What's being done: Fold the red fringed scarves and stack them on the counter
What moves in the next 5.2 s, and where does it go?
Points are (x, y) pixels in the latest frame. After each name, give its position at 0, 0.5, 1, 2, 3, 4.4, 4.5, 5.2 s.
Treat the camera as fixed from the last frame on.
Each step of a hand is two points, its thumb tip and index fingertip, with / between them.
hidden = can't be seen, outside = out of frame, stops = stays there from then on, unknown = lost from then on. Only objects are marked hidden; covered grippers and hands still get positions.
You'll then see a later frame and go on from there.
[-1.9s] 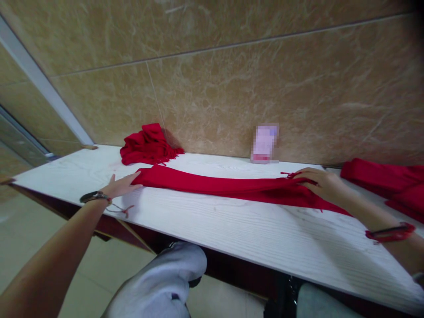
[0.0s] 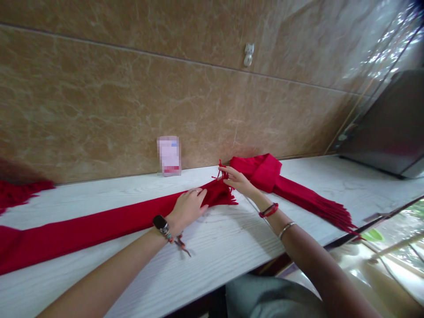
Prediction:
red fringed scarf: (113, 223) (113, 221) (91, 231) (63, 239) (102, 223) (115, 222) (115, 220) (118, 220)
left hand: (209, 205)/(209, 193) (202, 190)/(204, 190) (201, 195)/(202, 183) (131, 221)/(161, 209) (134, 226)/(159, 215) (196, 207)/(197, 198) stops
right hand: (223, 180)/(217, 168) (223, 179)/(220, 163) (214, 179)/(209, 183) (207, 189)/(198, 189) (210, 196)/(207, 199) (219, 188)/(211, 189) (210, 192)/(201, 191) (228, 192)/(225, 196)

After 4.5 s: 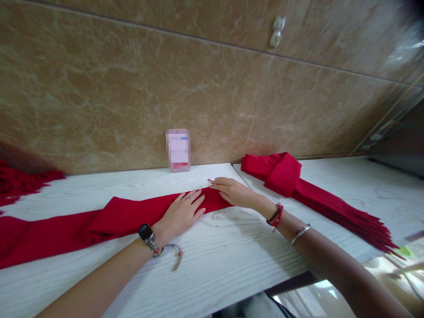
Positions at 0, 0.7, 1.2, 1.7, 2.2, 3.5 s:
right hand: (221, 192)/(210, 190) (239, 193)/(236, 198) (238, 189)/(232, 194) (238, 188)/(232, 192) (241, 192)/(240, 197) (236, 190)/(232, 194)

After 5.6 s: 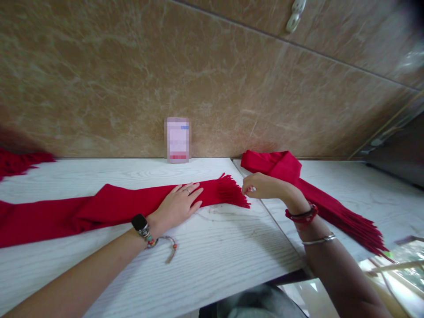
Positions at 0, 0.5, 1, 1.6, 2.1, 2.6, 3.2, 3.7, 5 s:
right hand: (246, 191)/(245, 197) (240, 187)/(237, 192) (234, 181)/(230, 183) (223, 184)/(216, 184) (215, 203)/(212, 181) (225, 212)/(216, 178) (216, 201)/(211, 177) (223, 206)/(216, 175) (218, 186)/(211, 178)

